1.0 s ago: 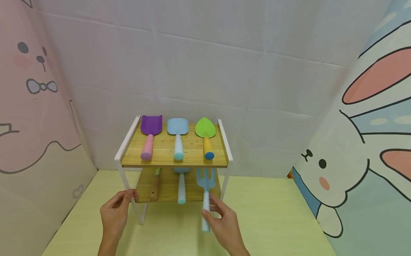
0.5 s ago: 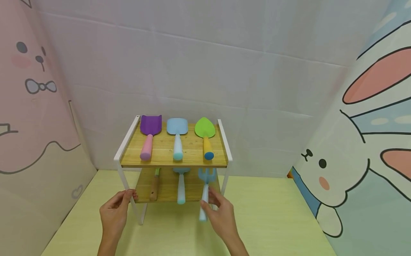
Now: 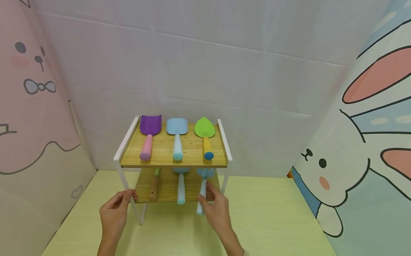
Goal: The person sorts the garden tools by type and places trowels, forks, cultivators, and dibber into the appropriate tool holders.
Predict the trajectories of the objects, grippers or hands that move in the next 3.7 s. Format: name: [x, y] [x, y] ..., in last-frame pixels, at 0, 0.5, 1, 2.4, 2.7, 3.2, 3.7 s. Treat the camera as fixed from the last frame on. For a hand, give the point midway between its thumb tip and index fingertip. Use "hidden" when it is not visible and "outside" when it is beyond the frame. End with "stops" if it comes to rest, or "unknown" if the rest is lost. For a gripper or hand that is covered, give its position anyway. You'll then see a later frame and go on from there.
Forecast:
light blue garden fork: [203, 187] [201, 185] [201, 181] [202, 178] stops
right hand: [200, 188] [198, 185] [198, 184] [201, 183] [202, 179] [200, 181] [196, 186]

